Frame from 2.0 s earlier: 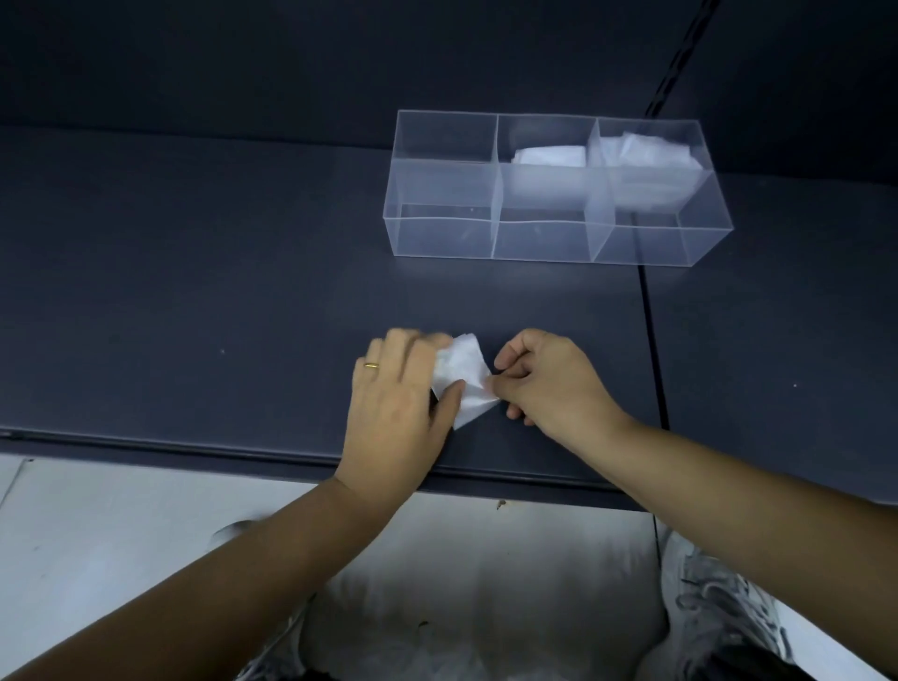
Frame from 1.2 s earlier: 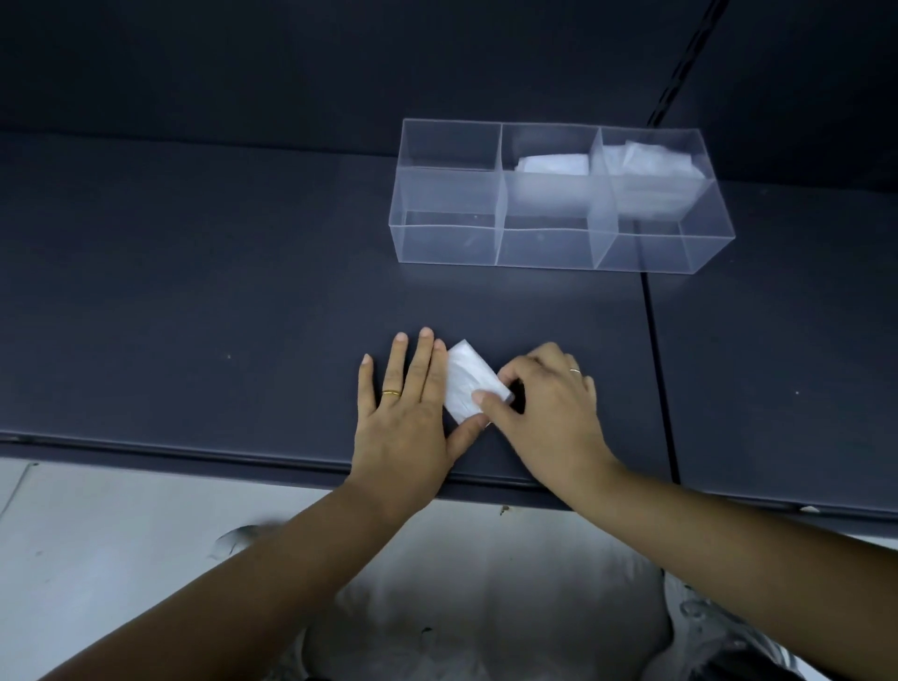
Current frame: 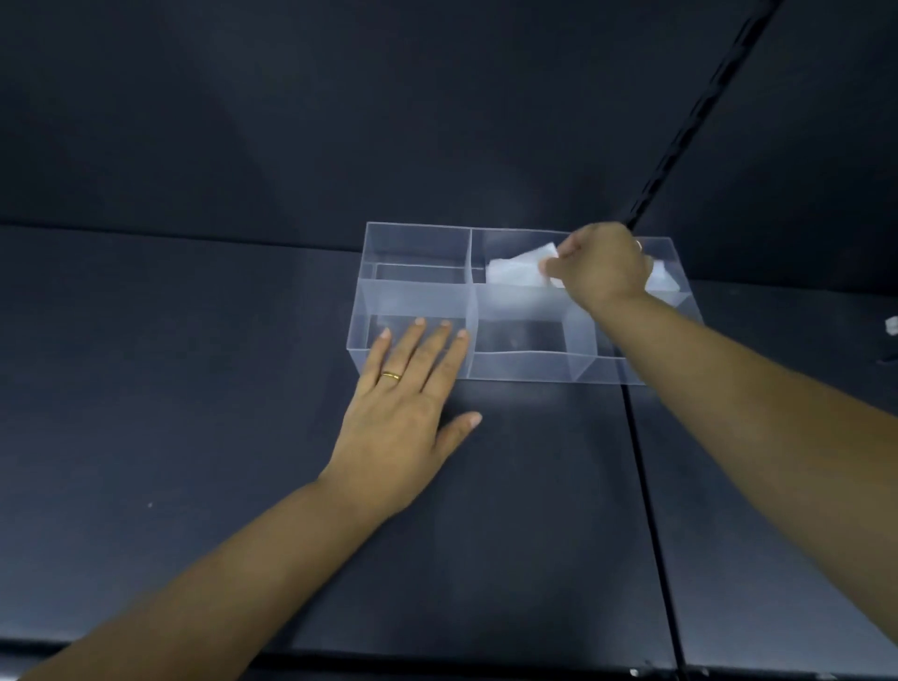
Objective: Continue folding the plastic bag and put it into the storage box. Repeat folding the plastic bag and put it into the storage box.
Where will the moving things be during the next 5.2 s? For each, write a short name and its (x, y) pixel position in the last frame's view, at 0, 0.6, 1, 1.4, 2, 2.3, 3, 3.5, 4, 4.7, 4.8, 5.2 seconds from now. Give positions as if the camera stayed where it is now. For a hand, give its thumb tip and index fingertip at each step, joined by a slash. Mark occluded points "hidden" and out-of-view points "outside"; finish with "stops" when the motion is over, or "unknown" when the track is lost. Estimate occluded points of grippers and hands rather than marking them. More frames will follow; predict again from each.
translucent plastic bag with handles: hidden hidden hidden outside outside (497, 620) (497, 569) (469, 533) (480, 583) (515, 634) (513, 650) (419, 623)
left hand: (476, 406)/(457, 329) (428, 555)/(403, 473) (406, 618)/(385, 521) (403, 615)/(385, 516) outside/(482, 596) (387, 580)/(410, 570) (334, 454)/(374, 496) (445, 513)/(397, 364) (456, 488)/(456, 489) (384, 545)/(368, 565) (392, 575)/(376, 543) (455, 433)/(450, 442)
right hand: (547, 261)/(554, 258) (476, 419)/(500, 414) outside outside (482, 596)/(500, 631) (601, 484)/(629, 548) (612, 453)/(615, 502) (501, 535)/(522, 474) (551, 502)/(555, 522) (614, 498)/(613, 513) (598, 481)/(605, 499) (561, 478)/(538, 491)

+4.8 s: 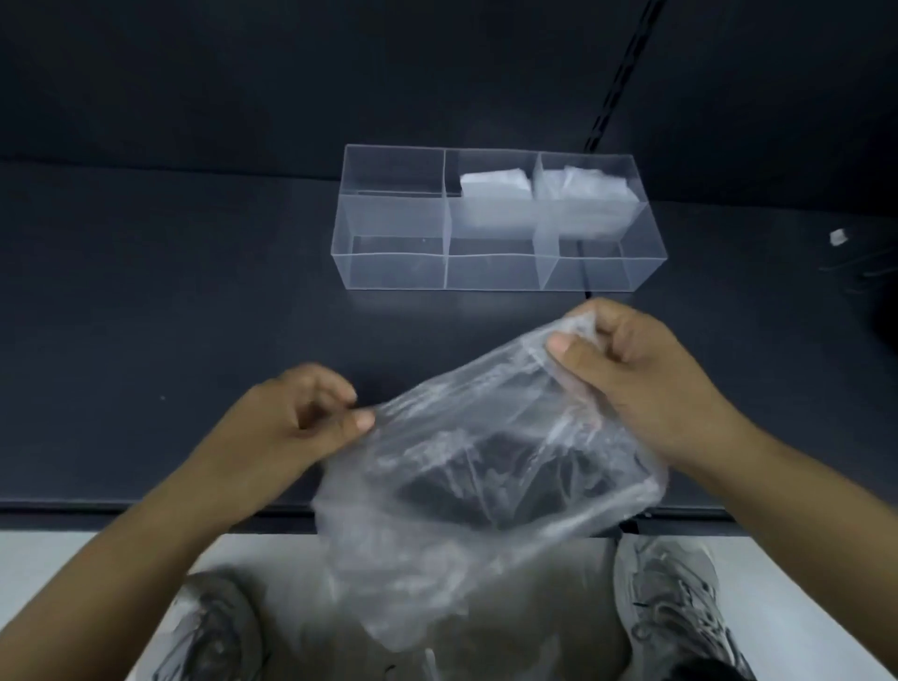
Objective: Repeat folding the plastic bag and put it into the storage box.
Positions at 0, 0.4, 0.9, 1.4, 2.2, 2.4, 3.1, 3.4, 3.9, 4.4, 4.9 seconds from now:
translucent plastic bag with handles: (477, 470) (400, 454) (341, 458) (334, 448) (385, 395) (379, 407) (409, 399) (418, 392) (429, 399) (458, 402) (461, 413)
left hand: (375, 414)/(362, 404) (426, 304)/(423, 318) (313, 319)/(317, 331) (290, 313)/(296, 327) (251, 361)/(277, 387) (258, 474)/(277, 477) (327, 476)/(335, 491) (320, 484)/(324, 501) (317, 495)/(319, 520) (377, 389)/(363, 326) (391, 392)/(344, 318)
right hand: (548, 337)/(555, 354) (513, 325)/(499, 351) (537, 344)/(513, 322) (521, 353)/(495, 383) (553, 405)/(536, 433) (495, 548)/(499, 494) (579, 473)/(568, 453) (634, 459)/(632, 420) (654, 441)/(650, 445) (361, 385)/(365, 328) (569, 347)/(608, 305)

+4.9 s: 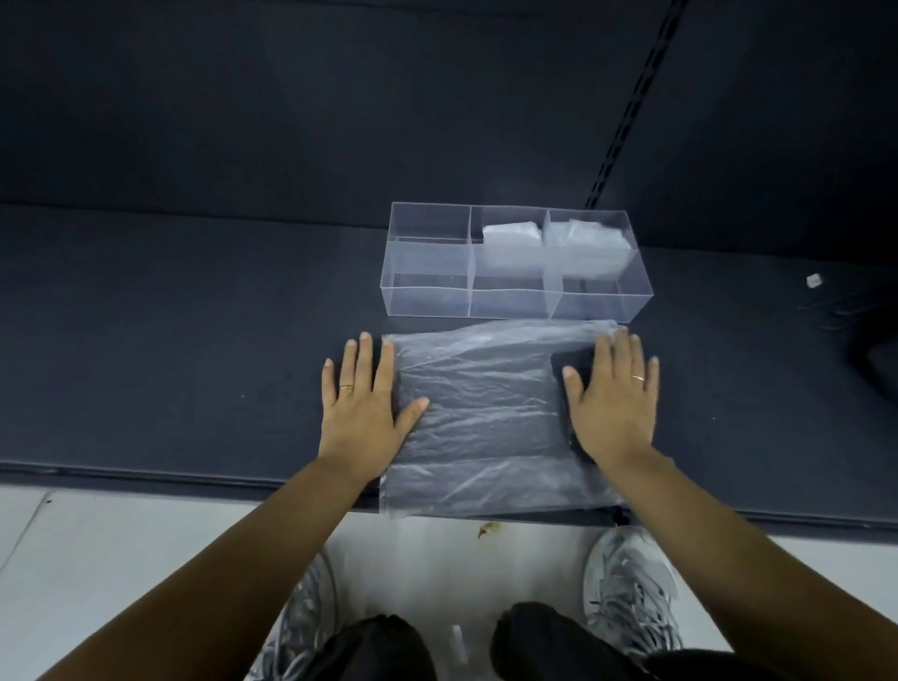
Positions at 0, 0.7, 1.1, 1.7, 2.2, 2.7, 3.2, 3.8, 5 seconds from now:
translucent plastic bag with handles: (480, 418) (478, 418) (472, 424) (460, 423) (460, 423) (462, 426) (449, 416) (426, 425) (421, 390)
left hand: (423, 397)/(387, 338) (370, 329)/(361, 333) (413, 337)/(403, 343) (370, 367)/(368, 369) (373, 347)/(373, 354) (365, 344)/(369, 360) (398, 547)/(410, 486) (346, 475)/(352, 482) (390, 424)/(380, 377)
right hand: (571, 366)/(604, 333) (604, 326)/(607, 337) (595, 326)/(603, 336) (586, 321)/(585, 333) (594, 342)/(605, 332) (631, 339)/(628, 332) (453, 566)/(447, 499) (565, 482)/(568, 494) (449, 372)/(439, 340)

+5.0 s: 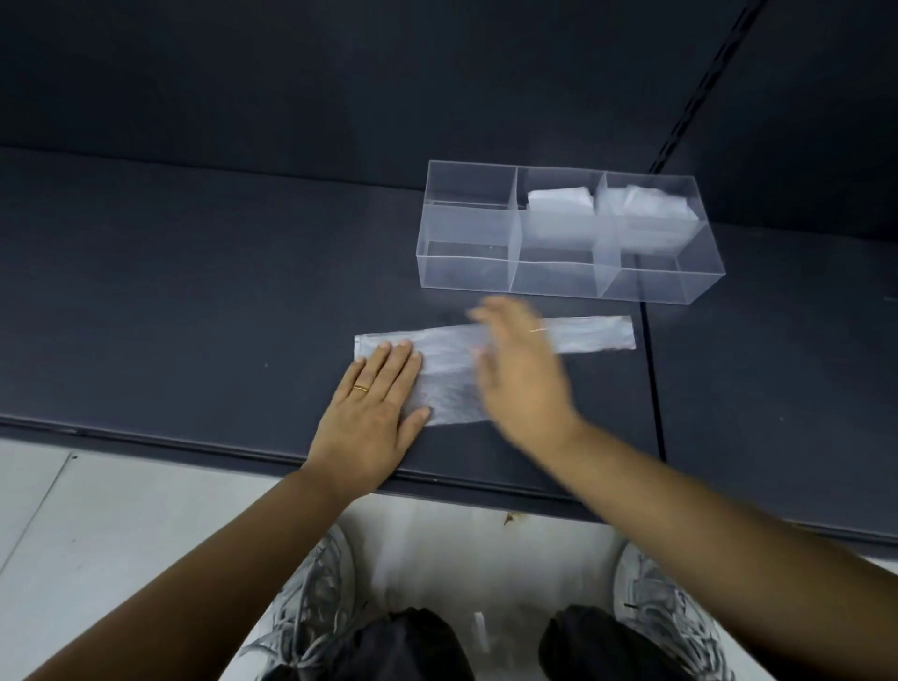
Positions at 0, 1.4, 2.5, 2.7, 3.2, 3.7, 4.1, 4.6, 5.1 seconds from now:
translucent plastic bag with handles: (456, 369) (463, 364) (489, 375) (492, 377) (495, 375) (517, 410) (487, 378) (480, 395) (476, 396)
left hand: (422, 404)/(412, 353) (483, 419)/(472, 360) (414, 378)/(421, 346) (493, 442)/(469, 370) (491, 444)/(468, 377) (546, 480)/(528, 373) (534, 376)/(553, 375) (477, 369)/(497, 370) (521, 423)/(519, 381)
right hand: (488, 352)/(479, 315) (544, 392)/(545, 405) (545, 365)/(552, 378) (555, 369)/(560, 370) (621, 364)/(628, 362) (645, 443)/(655, 425) (602, 346)/(570, 340) (524, 432)/(533, 406) (526, 434)/(535, 418)

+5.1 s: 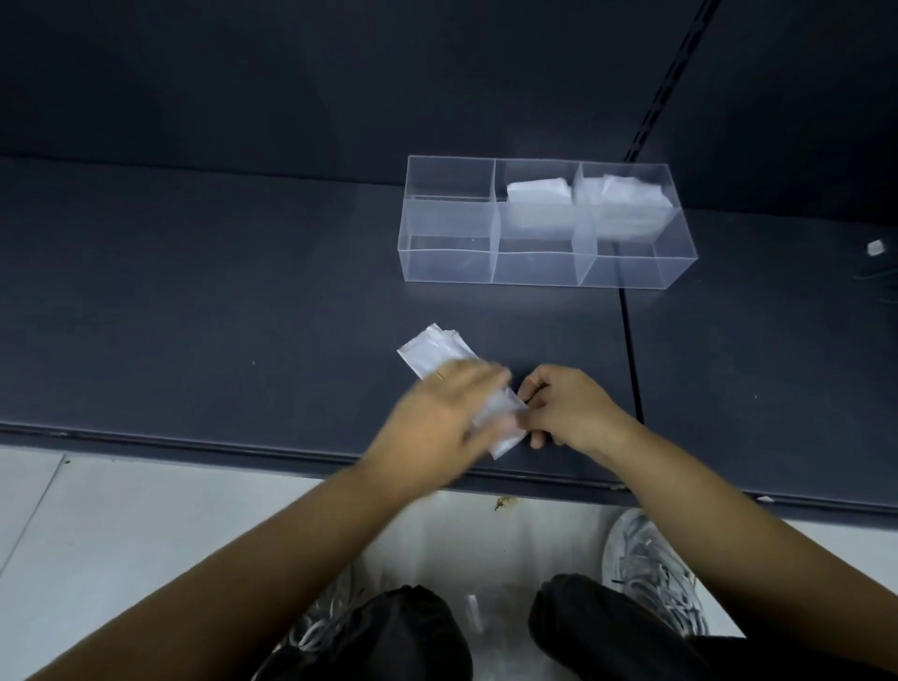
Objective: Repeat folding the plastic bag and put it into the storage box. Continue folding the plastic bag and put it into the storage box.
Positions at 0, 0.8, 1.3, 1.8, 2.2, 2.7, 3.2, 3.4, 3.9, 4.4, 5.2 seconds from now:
translucent plastic bag with handles: (460, 385) (452, 367) (462, 364) (449, 363) (454, 352) (548, 178) (543, 190) stops
translucent plastic bag with handles: hidden hidden hidden hidden hidden hidden hidden hidden outside (529, 504) (637, 414)
left hand: (504, 408)/(501, 368) (435, 351)/(447, 373) (462, 360)/(464, 334) (466, 381)/(422, 323) (469, 344)/(445, 303) (472, 236)/(475, 231) (493, 302)/(480, 248) (459, 373)/(453, 311) (407, 490)/(394, 420) (440, 397)/(509, 434) (426, 116)/(442, 197)
right hand: (510, 420)/(519, 404) (481, 364)/(480, 364) (482, 352)/(473, 360) (453, 365)/(466, 366) (459, 354)/(464, 320) (559, 173)/(579, 178) (570, 188)/(589, 159) (539, 238)/(559, 210) outside (553, 472)/(545, 463) (890, 238)/(747, 364)

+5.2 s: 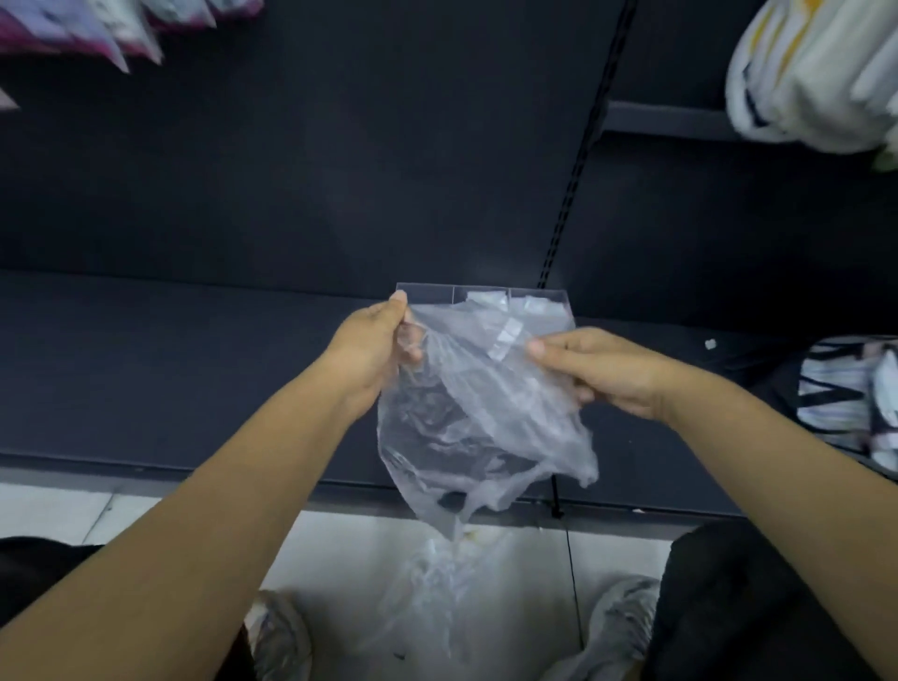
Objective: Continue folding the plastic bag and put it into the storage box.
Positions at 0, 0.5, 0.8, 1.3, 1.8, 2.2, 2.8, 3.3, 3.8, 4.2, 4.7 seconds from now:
translucent plastic bag with handles: (484, 400) (539, 428) (526, 421) (525, 369) (541, 440) (490, 433) (464, 501) (473, 475) (451, 463) (443, 466) (439, 464)
left hand: (404, 289)/(409, 319) (548, 373)/(518, 377) (508, 387)/(512, 386) (438, 364)/(426, 373) (494, 391)/(484, 389) (410, 372)/(410, 387) (416, 423)/(406, 434) (422, 400)/(417, 405) (386, 401)/(390, 413) (379, 409)/(378, 419) (367, 408)/(364, 415)
right hand: (527, 333)/(528, 382) (531, 386)/(529, 384) (540, 349)/(552, 365) (647, 319)/(631, 322) (613, 335)/(591, 334) (644, 339)/(582, 376) (499, 423)/(515, 413) (563, 409)/(561, 420) (524, 368)/(506, 391) (513, 388)/(510, 376) (525, 376)/(540, 377)

